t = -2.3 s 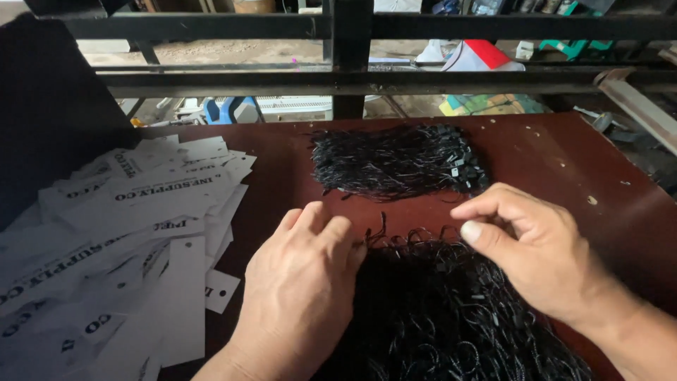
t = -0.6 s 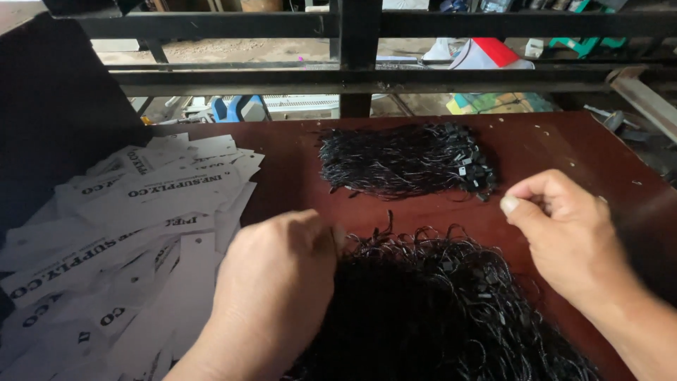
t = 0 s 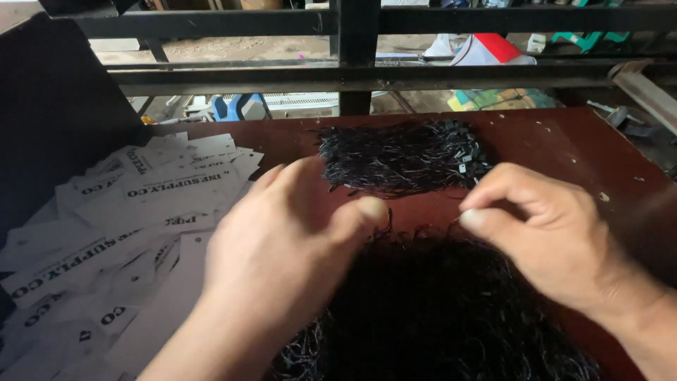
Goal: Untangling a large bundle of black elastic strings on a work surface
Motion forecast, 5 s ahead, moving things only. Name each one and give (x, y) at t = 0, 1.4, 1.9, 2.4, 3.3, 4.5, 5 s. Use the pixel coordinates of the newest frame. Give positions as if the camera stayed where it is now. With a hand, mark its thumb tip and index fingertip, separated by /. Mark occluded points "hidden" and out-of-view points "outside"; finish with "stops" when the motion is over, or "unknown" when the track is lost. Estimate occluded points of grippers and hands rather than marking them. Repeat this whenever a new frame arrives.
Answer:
black elastic string: (421, 226) (404, 193) (399, 186) hidden hidden hidden hidden
left hand: (378, 202)/(328, 211) (326, 184)/(317, 200) (318, 180)/(308, 197) (300, 187)/(297, 196) (296, 180)/(291, 206) (349, 258)/(336, 250) (334, 240)/(353, 226)
right hand: (469, 215)/(468, 214) (475, 190)/(478, 189) (478, 179)/(477, 185) (449, 219)/(434, 210) (439, 209)/(419, 192) (473, 247)/(475, 254) (450, 264)/(432, 249)

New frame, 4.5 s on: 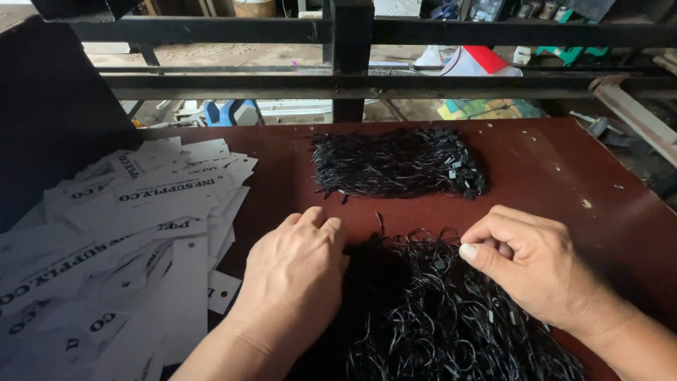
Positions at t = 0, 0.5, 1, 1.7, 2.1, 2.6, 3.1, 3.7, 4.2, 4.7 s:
black elastic string: hidden hidden hidden (364, 246) (371, 250) (435, 221) (440, 251) (451, 232) (438, 231) (389, 223)
left hand: (343, 260)/(330, 252) (328, 242)/(348, 228) (355, 273)/(357, 271) (366, 261)/(370, 241) (377, 251)/(367, 236) (409, 274)/(393, 308) (425, 250)/(429, 241) (448, 264)/(438, 283) (372, 283)/(387, 281) (295, 215)/(296, 229)
right hand: (465, 249)/(467, 255) (443, 266)/(425, 251) (487, 269)/(486, 275) (378, 266)/(375, 250) (381, 264)/(381, 260) (486, 169)/(474, 159) (421, 281)/(406, 213) (464, 205)/(454, 215) (498, 215)/(481, 209) (480, 234)/(465, 224)

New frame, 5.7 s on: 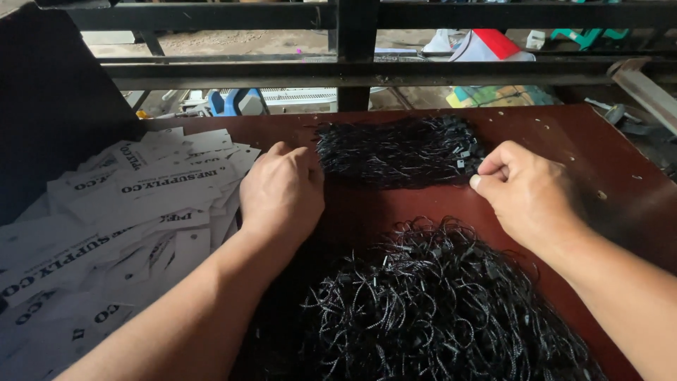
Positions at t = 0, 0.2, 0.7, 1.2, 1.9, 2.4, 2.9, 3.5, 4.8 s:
tangled pile of black strings: (428, 302) (428, 302) (428, 302) (428, 302) (428, 302) (428, 302) (428, 302) (454, 304) (444, 324)
left hand: (310, 168)/(312, 182) (308, 166)/(315, 177) (310, 162)/(310, 178) (335, 254)/(336, 246) (395, 248)/(361, 233) (346, 244)/(344, 243) (338, 218)/(350, 219) (401, 255)/(389, 221) (446, 186)/(425, 209)
right hand: (476, 178)/(481, 180) (478, 174)/(480, 177) (508, 167)/(503, 167) (484, 187)/(483, 197) (486, 187)/(485, 198) (475, 218)/(468, 220) (483, 256)/(475, 237) (470, 209)/(474, 229) (494, 124)/(489, 124)

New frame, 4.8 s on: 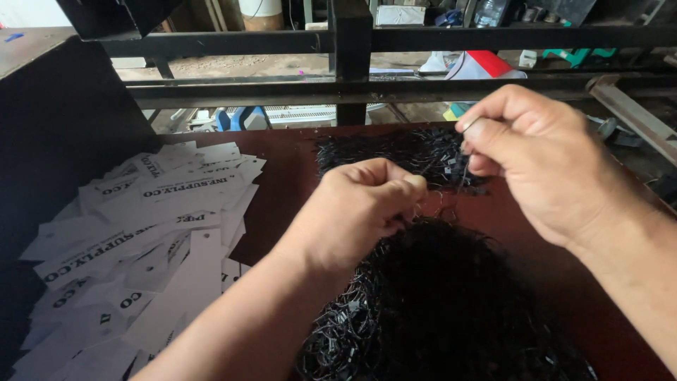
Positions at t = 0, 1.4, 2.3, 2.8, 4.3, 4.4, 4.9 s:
black elastic string: (446, 164) (438, 177) (415, 214) (400, 182) (396, 166) (397, 163) (394, 159)
left hand: (425, 181)/(408, 200) (382, 202)/(381, 214) (378, 234)/(370, 241) (320, 177)/(319, 190) (315, 165)/(318, 176) stops
right hand: (468, 130)/(462, 130) (496, 139)/(491, 134) (470, 204)/(457, 206) (487, 177)/(477, 187) (476, 156)/(473, 162) (475, 154)/(473, 160) (468, 152)/(464, 155)

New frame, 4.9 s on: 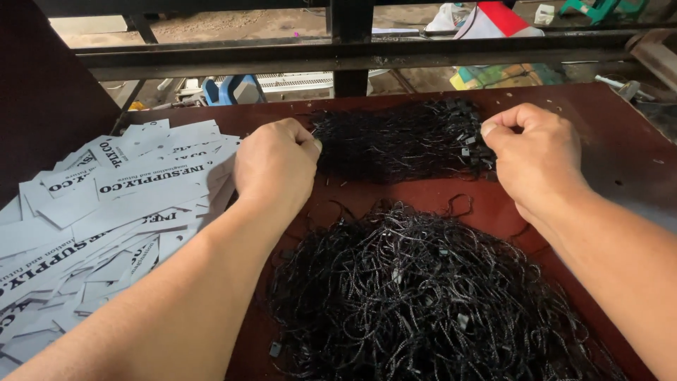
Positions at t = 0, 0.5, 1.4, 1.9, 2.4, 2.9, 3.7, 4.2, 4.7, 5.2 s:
tangled pile of black strings: (420, 294) (420, 294) (420, 294) (420, 294) (433, 302) (440, 305) (482, 334) (458, 355) stops
left hand: (309, 145)/(312, 158) (311, 158)/(320, 161) (332, 233)/(331, 247) (325, 223)/(325, 231) (347, 231)/(331, 246) (331, 226)/(343, 219) (492, 268)/(465, 235) (440, 209)/(439, 225) (293, 255)/(308, 253) (328, 243)/(342, 241)
right hand: (490, 130)/(485, 133) (518, 135)/(510, 125) (469, 226)/(460, 221) (469, 226)/(458, 222) (470, 229)/(465, 229) (480, 220)/(471, 212) (478, 207)/(474, 191) (507, 238)/(492, 238) (499, 238)/(486, 227) (499, 240)/(485, 230)

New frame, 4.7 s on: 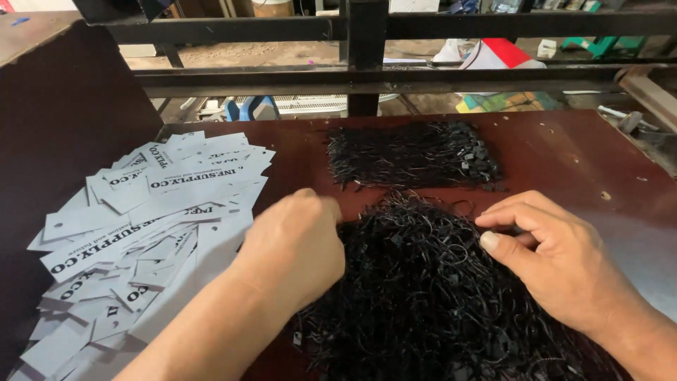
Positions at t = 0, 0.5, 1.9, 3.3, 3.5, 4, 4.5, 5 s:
black elastic string: hidden hidden (391, 234) (438, 238) (436, 226) (417, 152) (410, 153) hidden
left hand: (309, 247)/(321, 247) (338, 240)/(351, 240) (380, 249)/(385, 247) (383, 260)/(390, 245) (363, 225)/(366, 238) (338, 154)/(341, 164) (336, 156)/(341, 160) (345, 206)/(355, 210)
right hand: (490, 239)/(478, 231) (489, 241)/(478, 233) (403, 225)/(403, 233) (508, 254)/(498, 259) (520, 217)/(504, 220) (496, 147)/(497, 152) (485, 150)/(481, 151) (511, 160)/(506, 153)

